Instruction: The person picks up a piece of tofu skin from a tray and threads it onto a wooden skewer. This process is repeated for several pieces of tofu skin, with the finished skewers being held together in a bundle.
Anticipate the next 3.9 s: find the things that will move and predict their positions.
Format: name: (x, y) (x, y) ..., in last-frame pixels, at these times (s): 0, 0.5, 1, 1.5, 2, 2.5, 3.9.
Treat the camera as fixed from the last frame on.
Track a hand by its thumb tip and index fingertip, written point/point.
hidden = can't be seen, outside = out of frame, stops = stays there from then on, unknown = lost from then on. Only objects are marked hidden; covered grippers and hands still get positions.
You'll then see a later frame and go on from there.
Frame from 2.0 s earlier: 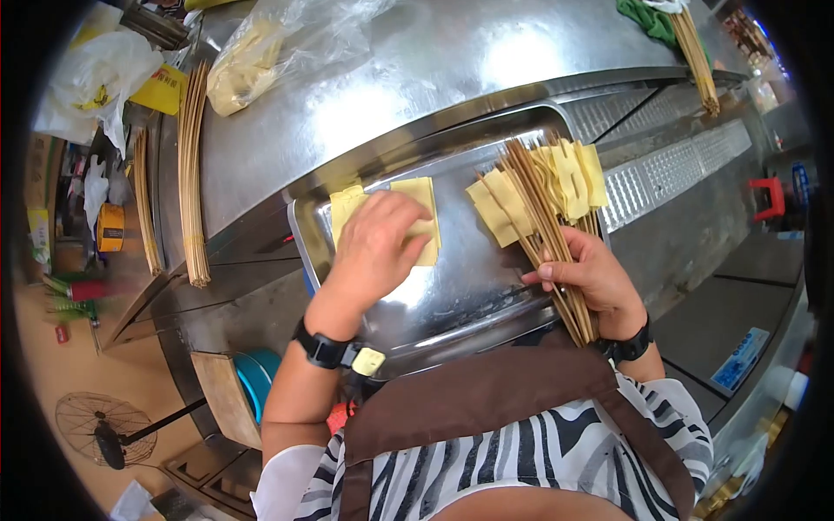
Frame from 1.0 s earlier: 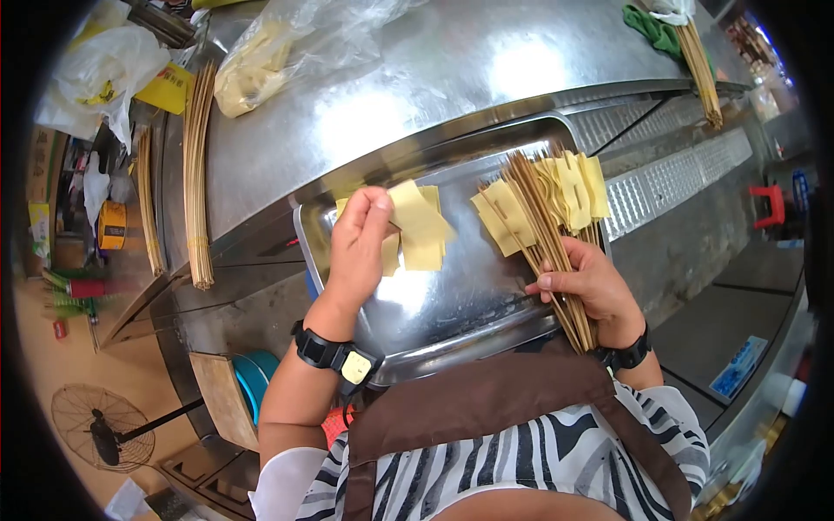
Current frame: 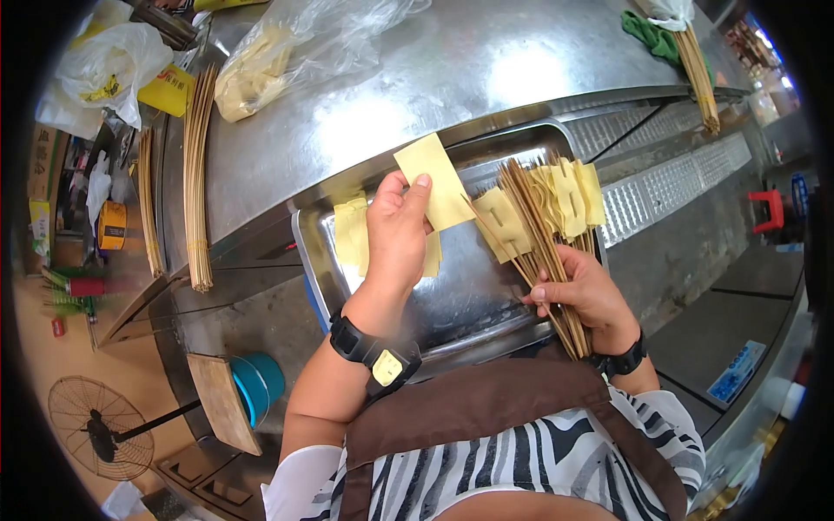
yellow tofu skin piece: (435, 182) (440, 171) (449, 184) (483, 223) (473, 207) (489, 223) (505, 239)
left hand: (426, 178)/(434, 175) (427, 176)/(435, 159) (452, 194)/(430, 159) (474, 224)/(470, 198) (452, 200)/(452, 188) (490, 236)/(482, 211) (487, 208)/(489, 204)

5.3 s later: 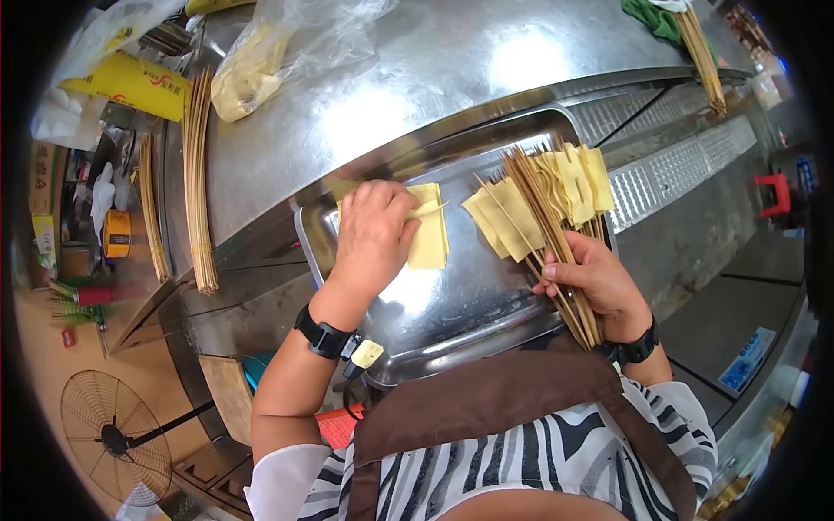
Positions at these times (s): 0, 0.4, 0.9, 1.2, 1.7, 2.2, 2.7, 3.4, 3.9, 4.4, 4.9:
yellow tofu skin piece: (422, 208) (419, 212) (446, 198) (438, 170) (441, 164) (455, 188) (465, 191) (468, 194) (477, 203) (504, 230) (513, 221)
left hand: (413, 224)/(413, 206) (415, 220)/(407, 216) (439, 188)/(443, 177) (438, 172)/(436, 153) (448, 183)/(444, 159) (457, 191)/(431, 149) (451, 182)/(456, 161) (458, 192)/(455, 171) (471, 205)/(462, 189) (510, 243)/(505, 213) (505, 215)/(510, 203)

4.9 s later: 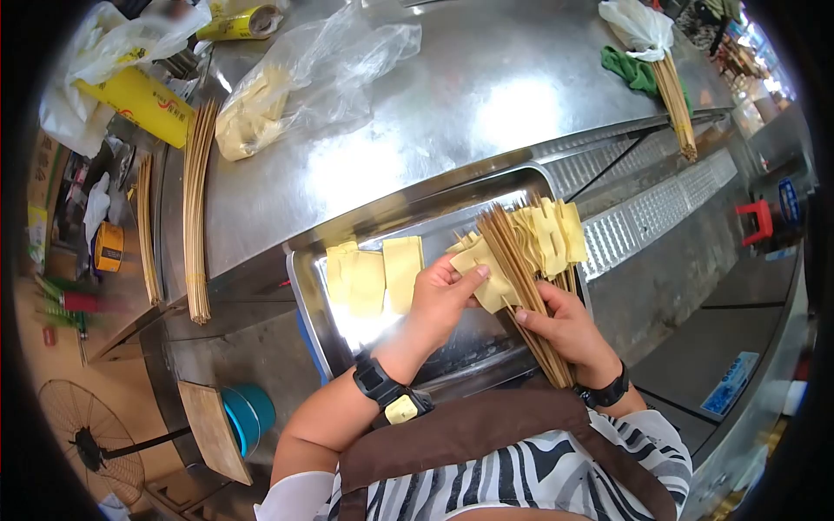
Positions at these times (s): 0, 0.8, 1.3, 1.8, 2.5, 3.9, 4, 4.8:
yellow tofu skin piece: (403, 270) (403, 270) (403, 270) (401, 278) (428, 259) (428, 229) (431, 235) (444, 250)
left hand: (481, 267)/(486, 256) (485, 259)/(481, 256) (393, 316)/(404, 297) (397, 312)/(398, 301) (379, 254)/(386, 254) (431, 228)/(431, 216) (437, 234)/(437, 224) (452, 251)/(445, 221)

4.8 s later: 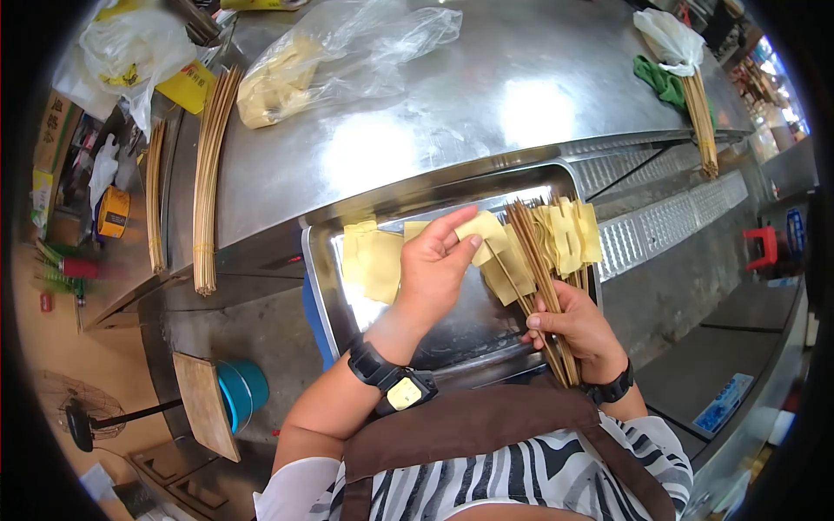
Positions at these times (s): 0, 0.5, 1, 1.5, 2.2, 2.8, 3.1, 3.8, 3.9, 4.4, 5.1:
yellow tofu skin piece: (483, 236) (486, 242) (484, 234) (495, 251) (507, 266) stops
yellow tofu skin piece: (414, 233) (414, 233) (414, 233) (414, 233) (414, 233) (414, 233) (414, 233) (443, 248) (438, 242) (459, 245) (456, 207)
left hand: (478, 239)/(472, 209) (482, 246)/(465, 211) (468, 225)/(467, 212) (488, 254)/(474, 230) (500, 258)/(504, 247) (494, 261)/(485, 249) (409, 298)/(422, 275) (416, 270)/(416, 259) (410, 250)/(406, 240) (443, 236)/(447, 223) (449, 206)/(448, 192)
right hand: (530, 318)/(543, 309) (530, 318)/(541, 309) (530, 318)/(540, 309) (531, 315)/(542, 308) (533, 310)/(530, 300) (542, 306)/(531, 300) (543, 309)/(534, 299) (538, 311)/(530, 295) (538, 312)/(531, 297) (536, 320)/(540, 308) (531, 328)/(540, 315)

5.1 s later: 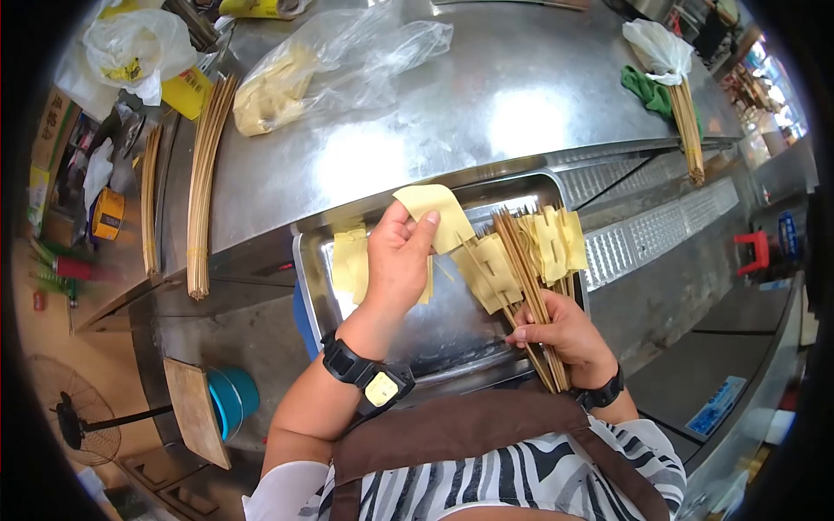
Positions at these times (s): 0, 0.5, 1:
yellow tofu skin piece: (439, 215) (476, 222) (459, 239)
left hand: (435, 215)/(435, 201) (458, 236)/(455, 211) (453, 236)/(427, 198)

